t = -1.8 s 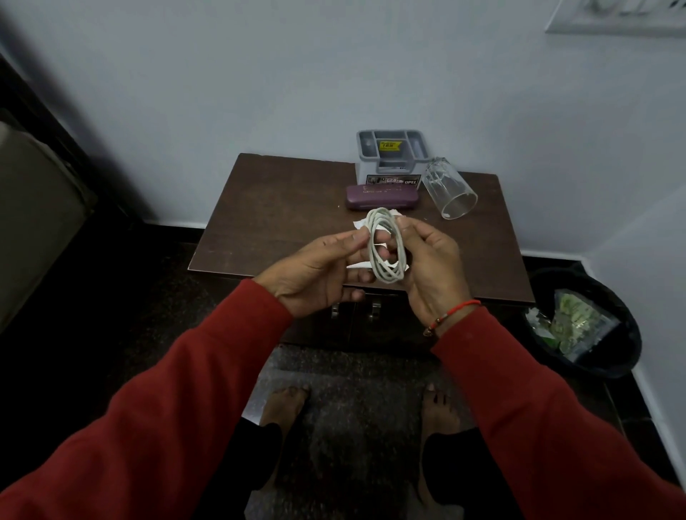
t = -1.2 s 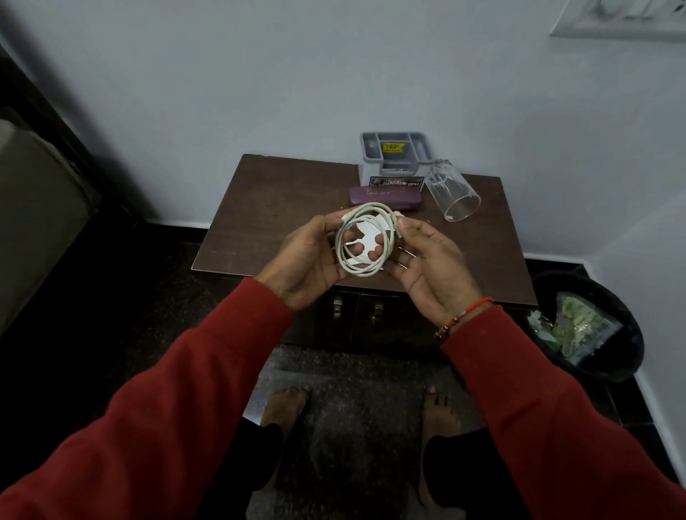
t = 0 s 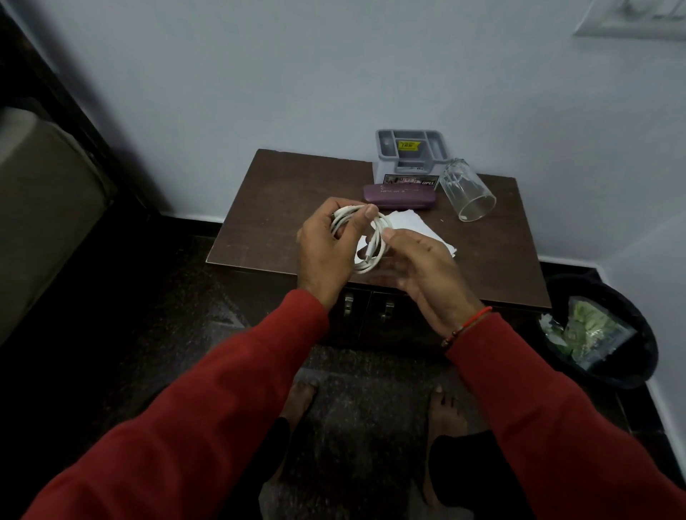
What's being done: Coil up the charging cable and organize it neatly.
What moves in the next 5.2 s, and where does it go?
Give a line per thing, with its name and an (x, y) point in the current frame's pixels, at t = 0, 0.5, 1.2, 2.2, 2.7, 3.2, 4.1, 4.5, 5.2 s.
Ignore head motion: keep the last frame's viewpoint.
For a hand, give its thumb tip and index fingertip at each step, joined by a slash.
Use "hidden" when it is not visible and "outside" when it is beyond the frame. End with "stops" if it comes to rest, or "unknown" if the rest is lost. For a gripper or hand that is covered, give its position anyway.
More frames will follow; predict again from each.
white charging cable: (361, 237) (359, 240) (356, 239) (385, 231) (386, 230) (381, 235) (401, 238) (409, 237) (392, 260)
left hand: (370, 210)/(367, 214) (365, 206)/(364, 213) (355, 200)/(351, 211) (354, 211)/(371, 212) (341, 211)/(352, 212) (374, 228)/(376, 214) (373, 225)/(387, 218) (366, 221)/(368, 219) (383, 233)/(391, 230)
right hand: (386, 235)/(368, 247) (387, 233)/(367, 231) (382, 237)/(369, 215) (406, 227)/(400, 213) (409, 224)/(402, 210) (403, 228)/(401, 210) (406, 226)/(400, 214) (416, 222)/(412, 214) (400, 241)/(403, 222)

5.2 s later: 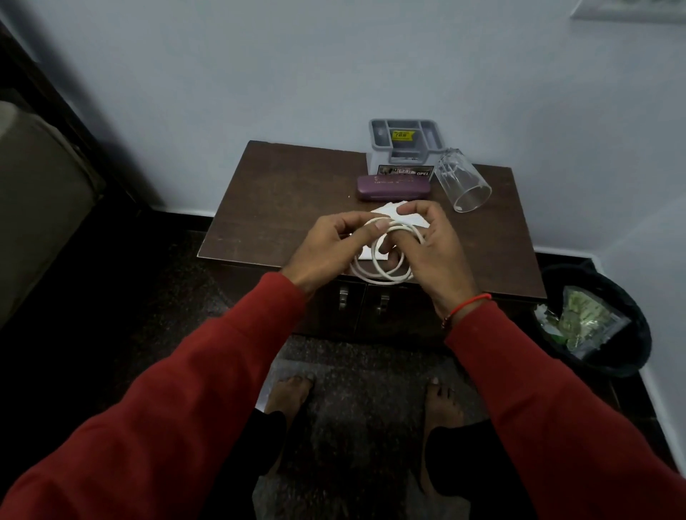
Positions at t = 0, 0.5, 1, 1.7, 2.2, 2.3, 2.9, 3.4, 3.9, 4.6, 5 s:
white charging cable: (386, 252) (394, 257) (382, 242) (371, 234) (375, 229) (374, 226) (375, 237) (380, 231) (396, 230) (407, 224) (417, 220)
left hand: (377, 224)/(384, 221) (404, 245)/(409, 222) (367, 218)/(378, 214) (359, 210)/(378, 213) (359, 206)/(368, 197) (356, 205)/(366, 200) (363, 205)/(369, 210) (362, 205)/(377, 199) (367, 212)/(389, 207) (379, 230)/(391, 211) (355, 197)/(376, 210)
right hand: (394, 232)/(397, 213) (396, 246)/(391, 220) (390, 228)/(390, 217) (387, 224)/(384, 213) (412, 204)/(415, 201) (419, 201)/(422, 197) (401, 213)/(400, 210) (399, 214)/(394, 209) (413, 206)/(403, 203) (420, 203)/(412, 200) (436, 197)/(425, 196)

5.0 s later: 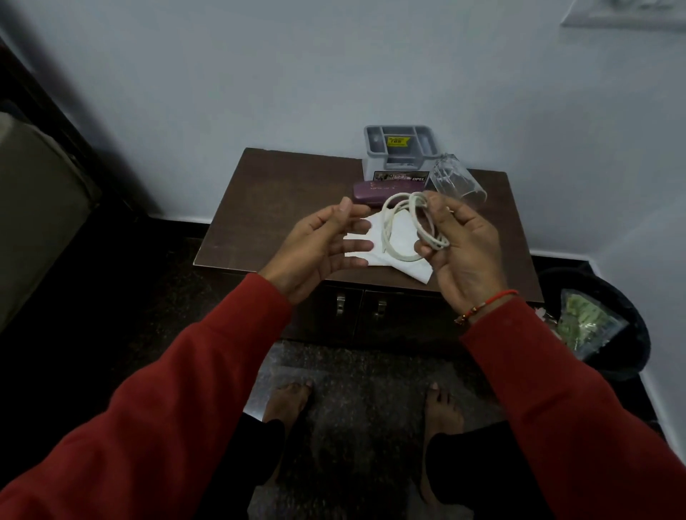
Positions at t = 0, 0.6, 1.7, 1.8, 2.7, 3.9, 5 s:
white charging cable: (412, 226) (368, 238) (332, 184) (321, 166) (313, 162) (299, 160) (320, 155)
left hand: (349, 204)/(370, 217) (353, 220)/(362, 207) (267, 191)/(278, 194) (265, 188)/(277, 194) (266, 185)/(293, 184) (267, 183)/(300, 184) (271, 184)/(302, 187)
right hand: (430, 203)/(420, 203) (395, 221)/(388, 216) (350, 177)/(346, 171) (338, 160)/(333, 155) (320, 151)/(328, 147) (292, 169)/(300, 129) (310, 168)/(306, 163)

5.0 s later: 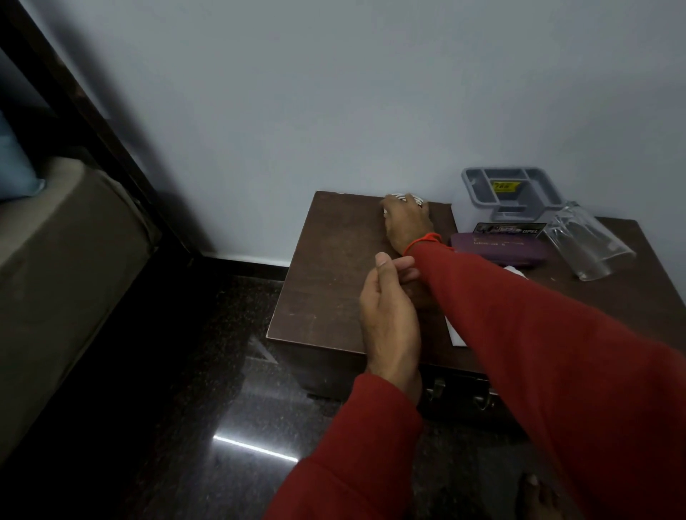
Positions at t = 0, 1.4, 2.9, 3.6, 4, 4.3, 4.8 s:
white charging cable: (403, 201) (395, 207) (388, 206) (390, 210) (398, 209) stops
left hand: (378, 253)/(418, 258) (387, 254)/(424, 259) (385, 252)/(421, 257) (390, 252)/(425, 258) (388, 252)/(423, 257) (391, 259)/(410, 254) (439, 278)/(452, 262)
right hand: (392, 215)/(384, 208) (394, 214)/(394, 205) (390, 214)/(388, 209) (398, 205)/(391, 206) (418, 215)/(405, 190) (416, 212)/(404, 201) (560, 257)/(548, 244)

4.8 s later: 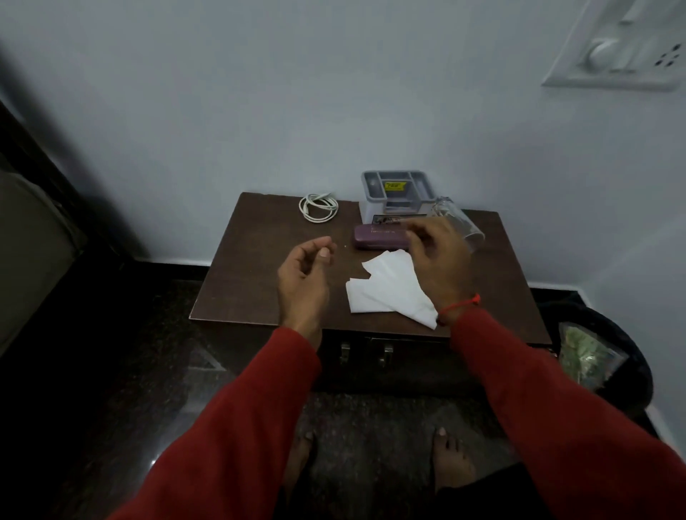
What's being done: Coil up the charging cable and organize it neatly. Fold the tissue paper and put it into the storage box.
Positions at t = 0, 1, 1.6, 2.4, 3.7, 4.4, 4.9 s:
bunch of white tissues: (392, 287) (392, 287) (392, 287) (369, 248) (339, 266) (348, 278) (348, 278)
folded white tissue: hidden hidden hidden hidden (400, 234) (439, 167) (437, 174)
left hand: (325, 253)/(332, 239) (366, 268)/(370, 258) (362, 266)/(366, 255) (358, 245)/(347, 252) (344, 238)/(352, 243) (342, 242)/(352, 252) (340, 243)/(347, 251)
right hand: (414, 234)/(406, 225) (435, 256)/(438, 247) (417, 258)/(419, 254) (385, 253)/(381, 245) (399, 242)/(403, 240) (454, 171)/(455, 159) (445, 175)/(443, 154)

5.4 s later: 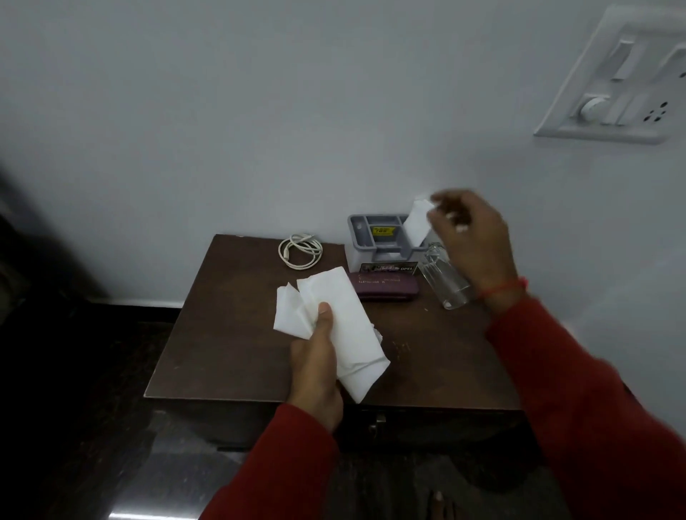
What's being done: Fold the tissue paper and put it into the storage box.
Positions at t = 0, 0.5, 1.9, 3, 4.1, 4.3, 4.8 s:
bunch of white tissues: (337, 329) (355, 339) (338, 322) (351, 324) stops
folded white tissue: hidden (389, 327) (397, 329) (386, 207) (374, 214) (382, 211) (379, 208)
left hand: (330, 305)/(336, 306) (368, 317)/(369, 311) (329, 305)/(343, 300) (337, 303)/(344, 302) (339, 296)/(348, 296) (335, 293)/(343, 291) (339, 298)/(348, 297)
right hand: (432, 212)/(432, 201) (391, 306)/(390, 292) (399, 297)/(386, 293) (403, 189)/(390, 188) (384, 210)/(366, 202) (397, 217)/(378, 194) (388, 191)/(371, 181)

